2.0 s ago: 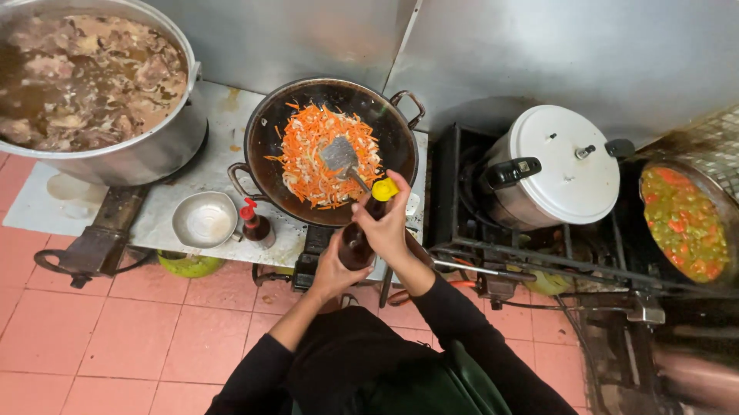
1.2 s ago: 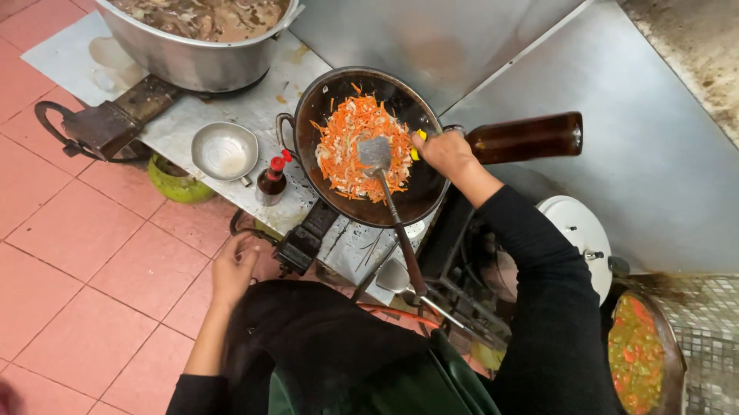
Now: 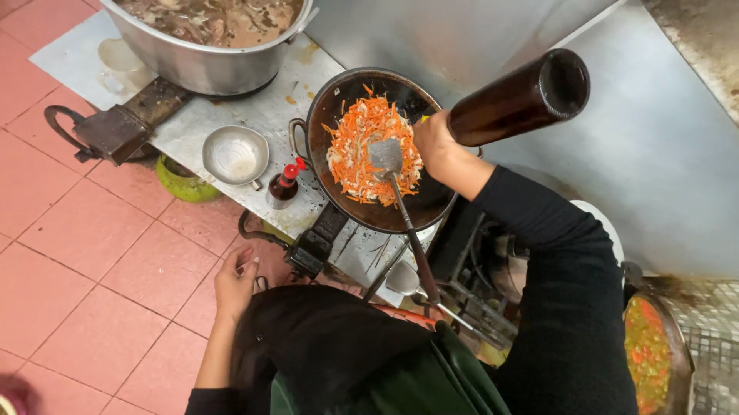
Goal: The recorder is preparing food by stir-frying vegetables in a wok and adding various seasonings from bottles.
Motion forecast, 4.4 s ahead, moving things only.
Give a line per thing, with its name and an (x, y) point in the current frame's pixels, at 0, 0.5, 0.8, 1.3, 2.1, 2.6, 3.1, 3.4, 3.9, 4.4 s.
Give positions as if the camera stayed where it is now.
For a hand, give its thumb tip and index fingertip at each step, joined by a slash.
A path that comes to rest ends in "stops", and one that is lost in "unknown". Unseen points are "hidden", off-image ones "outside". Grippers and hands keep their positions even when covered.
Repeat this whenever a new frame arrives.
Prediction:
brown sauce bottle with yellow cap: (497, 113) (458, 141) (466, 151) (511, 161) (464, 157) (455, 154) (454, 142) (456, 142) (478, 133) (441, 145)
left hand: (259, 263)/(252, 246) (258, 261)/(251, 244) (266, 258)/(261, 242) (271, 253)/(266, 235) (311, 202)/(306, 176) (329, 194)/(320, 166) (456, 174)/(480, 114) (444, 172)/(466, 115) (451, 144)/(454, 68) (375, 159)/(383, 150)
right hand: (422, 136)/(421, 130) (398, 157)/(401, 149) (396, 160)/(394, 147) (419, 153)/(410, 135) (404, 165)/(404, 161) (392, 168)/(396, 164) (368, 174)/(362, 161) (375, 187)/(372, 176) (440, 159)/(473, 123) (426, 175)/(452, 140)

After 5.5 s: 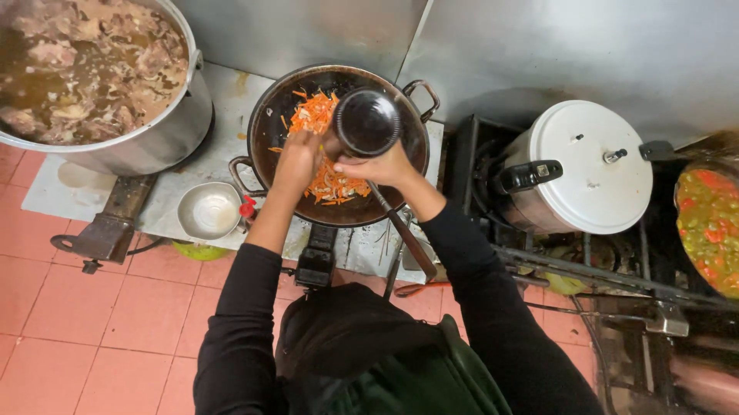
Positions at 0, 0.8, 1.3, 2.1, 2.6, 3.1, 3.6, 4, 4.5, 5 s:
brown sauce bottle with yellow cap: (359, 129) (346, 115) (359, 99) (405, 128) (430, 118) (381, 118) (360, 137) (380, 148) (413, 151) (415, 148)
left hand: (324, 150)/(322, 137) (324, 159)/(316, 153) (322, 146)/(319, 134) (320, 122)/(323, 101) (329, 114)/(331, 95) (334, 149)/(335, 136) (327, 179)/(328, 164) (329, 158)/(329, 142) (330, 128)/(332, 110) (333, 128)/(334, 111)
right hand: (339, 169)/(343, 138) (323, 163)/(337, 123) (333, 153)/(343, 112) (359, 165)/(391, 82) (388, 166)/(401, 129) (353, 168)/(364, 134) (338, 173)/(348, 138) (353, 177)/(375, 125) (368, 178)/(417, 101) (367, 178)/(414, 97)

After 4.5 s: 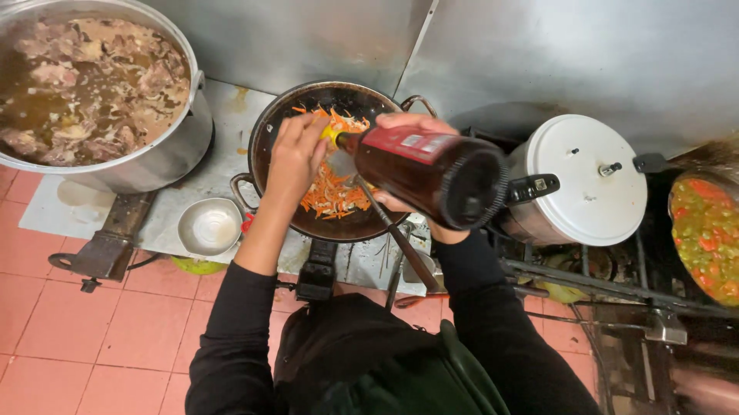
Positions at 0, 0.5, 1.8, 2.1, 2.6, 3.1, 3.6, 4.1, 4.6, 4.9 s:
brown sauce bottle with yellow cap: (410, 167) (412, 165) (401, 156) (345, 165) (357, 164) (352, 163) (367, 163) (382, 164) (424, 142) (420, 175)
left hand: (327, 144)/(329, 126) (330, 144)/(330, 127) (321, 150)/(321, 132) (316, 187)/(316, 173) (318, 190)/(317, 176) (325, 204)/(324, 191) (321, 176)/(320, 161) (324, 170)/(323, 154) (323, 182)/(326, 170) (328, 172)/(329, 162)
right hand: (366, 196)/(414, 122) (364, 197)/(411, 118) (360, 196)/(396, 118) (332, 203)/(340, 178) (337, 195)/(348, 183) (340, 202)/(351, 165) (345, 197)/(359, 142) (359, 194)/(378, 142) (403, 165)/(419, 124) (384, 200)/(437, 141)

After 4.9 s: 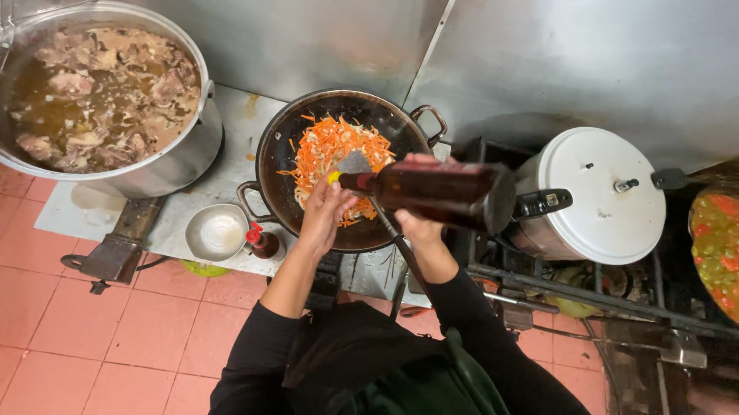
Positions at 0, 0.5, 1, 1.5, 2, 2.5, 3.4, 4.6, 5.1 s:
brown sauce bottle with yellow cap: (427, 190) (345, 224) (346, 237) (329, 265) (377, 294) (389, 272) (380, 273) stops
brown sauce bottle with red cap: (263, 243) (263, 243) (263, 243) (263, 243) (263, 243) (263, 243) (255, 245) (395, 213) (406, 193)
left hand: (335, 183)/(336, 172) (307, 147)/(271, 127) (321, 170)/(283, 142) (310, 223)/(292, 207) (389, 306)/(391, 294) (396, 284)/(385, 262) (267, 242)/(257, 236) (341, 173)/(343, 163) (343, 179)/(346, 170)
right hand: (389, 218)/(444, 159) (390, 236)/(371, 196) (372, 296)/(356, 256) (338, 316)/(343, 258) (365, 311)/(376, 281) (378, 283)/(390, 264) (278, 277)/(283, 254) (427, 250)/(422, 206) (439, 205)/(418, 176)

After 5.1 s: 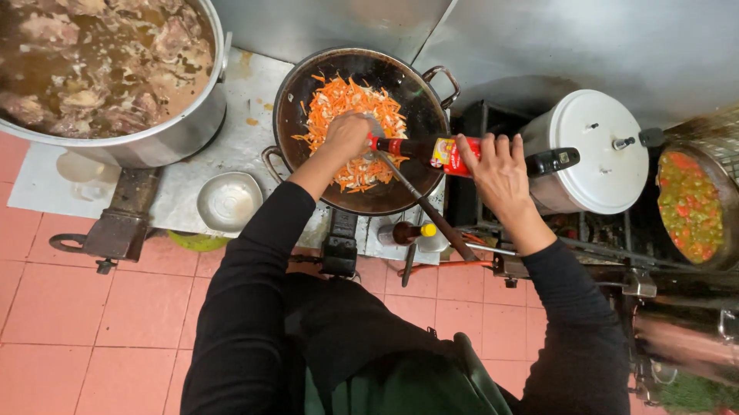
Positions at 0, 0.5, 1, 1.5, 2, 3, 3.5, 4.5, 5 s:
brown sauce bottle with red cap: (439, 153) (418, 130) (406, 128) (403, 132) (400, 132) (407, 149) (418, 154) (462, 161) (432, 149)
left hand: (368, 142)/(369, 133) (346, 132)/(344, 121) (338, 134)/(337, 126) (330, 138)/(332, 130) (329, 143)/(328, 134) (345, 160)/(343, 151) (346, 154)/(345, 148) (377, 131)/(385, 120) (358, 144)/(361, 137)
right hand: (478, 163)/(463, 134) (459, 126)/(440, 107) (446, 124)/(425, 107) (438, 125)/(418, 108) (437, 129)/(417, 112) (437, 141)/(418, 126) (454, 153)/(436, 133) (490, 188)/(488, 146) (463, 144)/(450, 126)

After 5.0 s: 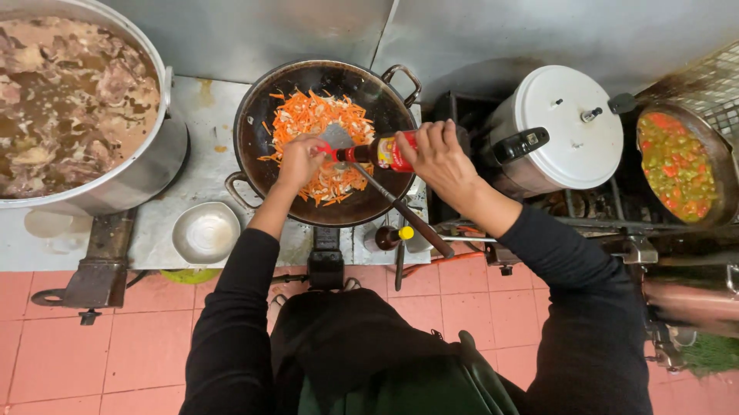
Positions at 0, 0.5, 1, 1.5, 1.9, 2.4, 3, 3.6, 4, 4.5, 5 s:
brown sauce bottle with red cap: (393, 152) (383, 162) (401, 179) (398, 207) (381, 205) (378, 204) (376, 205) (375, 206) (358, 214) (343, 246) (359, 248)
left hand: (324, 157)/(326, 149) (316, 161)/(317, 152) (318, 141)/(323, 131) (369, 147)/(375, 122) (366, 134)/(367, 107) (376, 129)/(378, 104) (371, 127)/(365, 103) (376, 132)/(363, 107) (375, 168)/(367, 170) (366, 197)/(359, 187) (372, 211)/(376, 205)
right hand: (418, 144)/(402, 127) (413, 156)/(397, 139) (424, 207)/(428, 168) (393, 253)/(404, 206) (374, 255)/(383, 203) (368, 257)/(376, 208) (371, 261)/(375, 209) (361, 258)/(375, 199) (381, 225)/(391, 171) (356, 201)/(352, 173) (361, 205)/(366, 178)

